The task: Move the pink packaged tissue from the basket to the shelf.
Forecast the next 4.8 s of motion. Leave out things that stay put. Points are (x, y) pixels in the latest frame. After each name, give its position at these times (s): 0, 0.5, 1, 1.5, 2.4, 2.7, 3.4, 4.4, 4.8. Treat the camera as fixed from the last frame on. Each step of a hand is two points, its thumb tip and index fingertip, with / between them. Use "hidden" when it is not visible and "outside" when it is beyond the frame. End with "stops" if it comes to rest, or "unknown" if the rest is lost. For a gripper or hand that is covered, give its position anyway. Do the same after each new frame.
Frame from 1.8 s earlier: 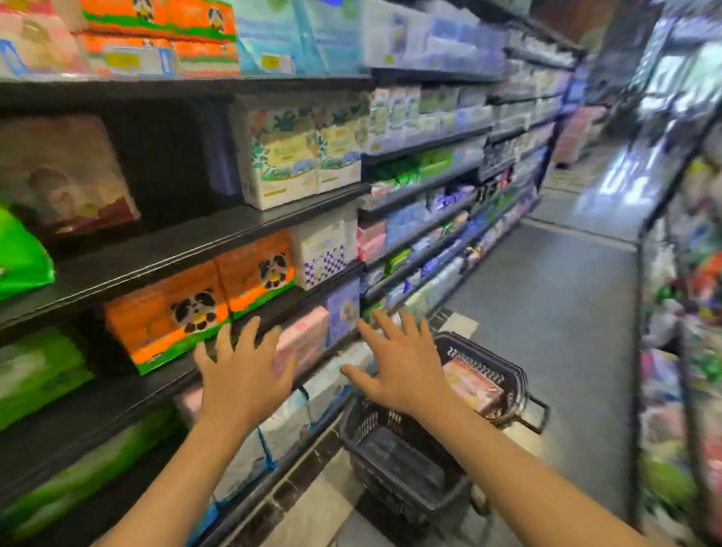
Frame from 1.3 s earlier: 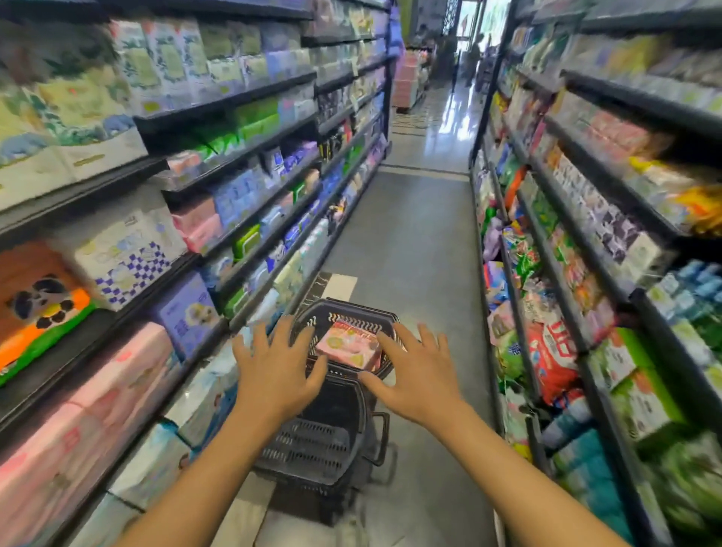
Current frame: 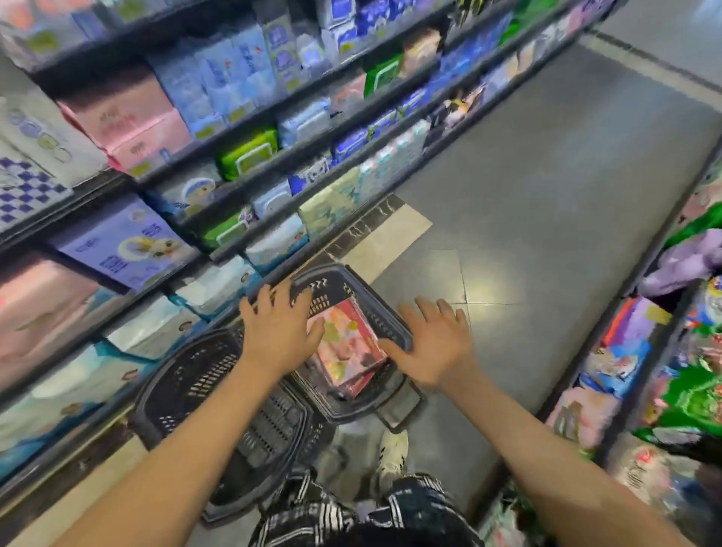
pink tissue pack: (345, 341) (345, 341) (341, 338) (331, 325) (306, 330) (261, 329) outside hidden hidden
left hand: (321, 319)/(305, 292) (326, 336)/(311, 327) (328, 333)/(321, 343) (318, 318)/(300, 325) (280, 288)/(264, 256) (51, 359)/(99, 350) outside unknown
right hand: (380, 338)/(399, 306) (361, 332)/(374, 317) (357, 329)/(370, 332) (350, 321)/(363, 325) (344, 280)/(327, 256) (308, 271)/(294, 246) outside outside unknown

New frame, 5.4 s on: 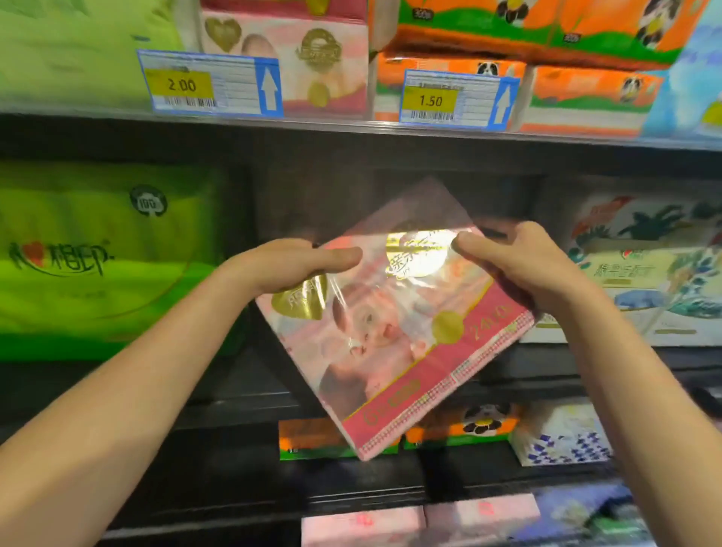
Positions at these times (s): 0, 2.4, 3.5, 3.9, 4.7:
pink tissue pack: (397, 321) (428, 228) (425, 238) stops
left hand: (359, 258)/(345, 268) (419, 255)/(407, 235) outside/(550, 494) outside unknown
right hand: (460, 239)/(460, 241) (442, 260)/(450, 246) outside unknown

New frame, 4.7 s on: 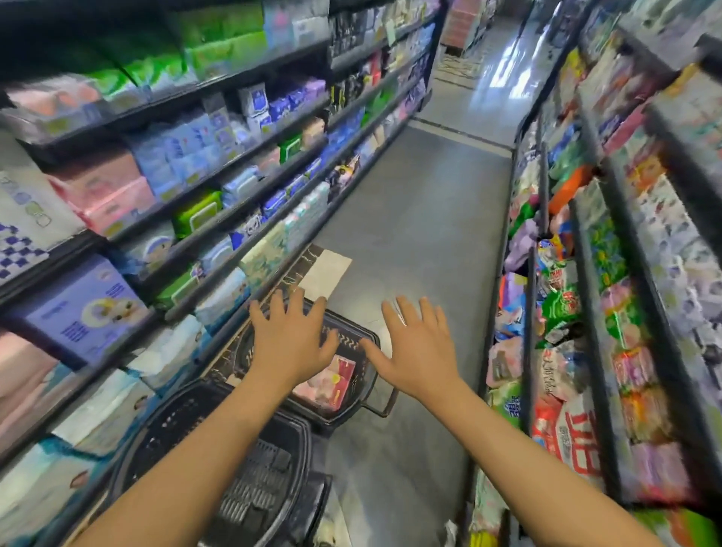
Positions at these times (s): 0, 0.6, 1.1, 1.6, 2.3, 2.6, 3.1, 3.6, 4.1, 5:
pink tissue pack: (325, 383) (325, 383) (325, 383) (312, 379) (315, 320) (303, 297) (202, 386) outside hidden hidden
left hand: (331, 336)/(314, 308) (339, 307)/(313, 303) (323, 342)/(305, 347) (307, 381)/(305, 397) (293, 317)/(284, 337) (273, 292)/(261, 321) (120, 438)/(99, 484) unknown
right hand: (364, 342)/(387, 314) (369, 299)/(379, 290) (343, 340)/(348, 326) (321, 356)/(315, 361) (331, 316)/(337, 313) (320, 271)/(326, 276) (231, 336)/(218, 317) outside outside unknown

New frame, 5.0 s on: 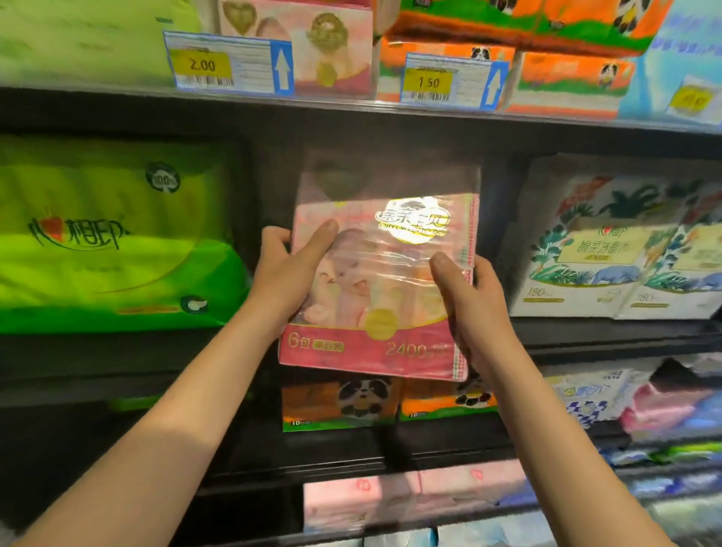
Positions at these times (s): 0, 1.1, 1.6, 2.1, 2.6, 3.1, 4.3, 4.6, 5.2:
pink tissue pack: (381, 268) (343, 225) (327, 222) (311, 222) stops
left hand: (330, 223)/(302, 237) (309, 212)/(277, 214) (303, 248)/(279, 231) (300, 267)/(286, 262) (326, 281)/(306, 265) (421, 425)/(402, 398) unknown
right hand: (433, 259)/(446, 254) (373, 231)/(403, 200) (369, 234)/(381, 219) (354, 243)/(363, 219) (373, 292)/(390, 274) (464, 432)/(494, 402) unknown

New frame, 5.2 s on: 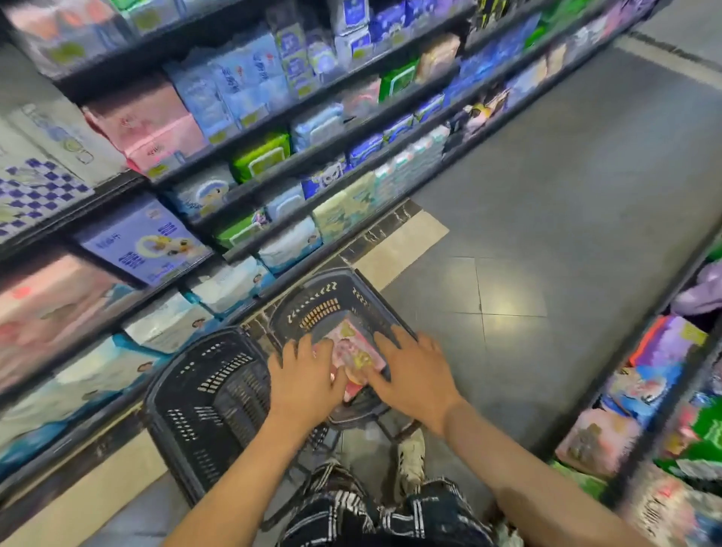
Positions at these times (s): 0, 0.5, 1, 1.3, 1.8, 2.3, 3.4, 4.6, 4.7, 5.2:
pink tissue pack: (352, 356) (352, 356) (348, 353) (349, 350) (328, 306) (285, 287) outside outside outside outside
left hand: (341, 373)/(325, 358) (336, 349)/(325, 341) (341, 344)/(321, 336) (339, 335)/(321, 335) (290, 285)/(291, 310) (210, 291)/(208, 315) unknown
right hand: (367, 364)/(376, 328) (355, 353)/(367, 347) (364, 366)/(362, 371) (362, 350)/(367, 360) (357, 284)/(370, 285) (328, 248)/(340, 216) outside outside outside outside

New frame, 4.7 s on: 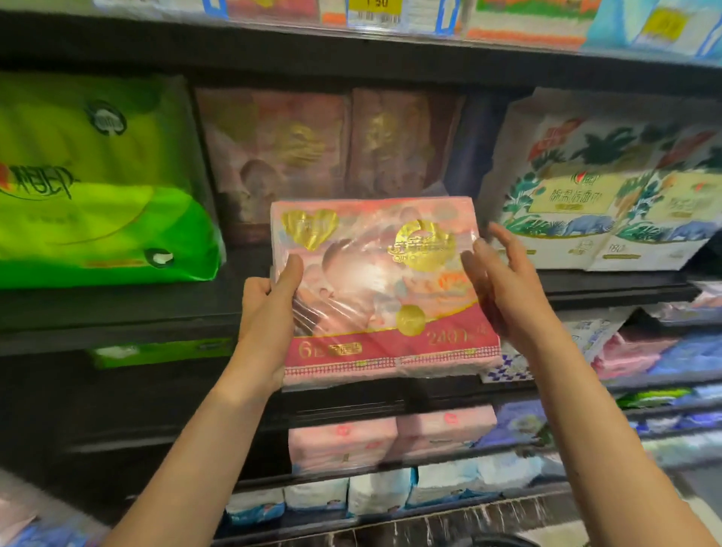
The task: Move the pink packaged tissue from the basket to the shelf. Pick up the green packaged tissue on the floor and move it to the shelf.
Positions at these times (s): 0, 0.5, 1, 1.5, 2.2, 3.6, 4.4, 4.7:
pink tissue pack: (381, 289) (414, 219) (423, 231) (419, 208) (418, 191) (405, 173) stops
left hand: (295, 256)/(290, 284) (330, 222)/(336, 242) (337, 169)/(324, 176) (372, 171)/(354, 193) (359, 178)/(355, 208) (360, 222)/(331, 230) (348, 329)/(332, 288) (338, 383)/(316, 332)
right hand: (469, 237)/(477, 223) (494, 222)/(466, 226) (479, 208)/(480, 200) (459, 198)/(481, 178) (437, 221)/(474, 190) (422, 218)/(444, 226) (378, 339)/(410, 292) (373, 400)/(400, 336)

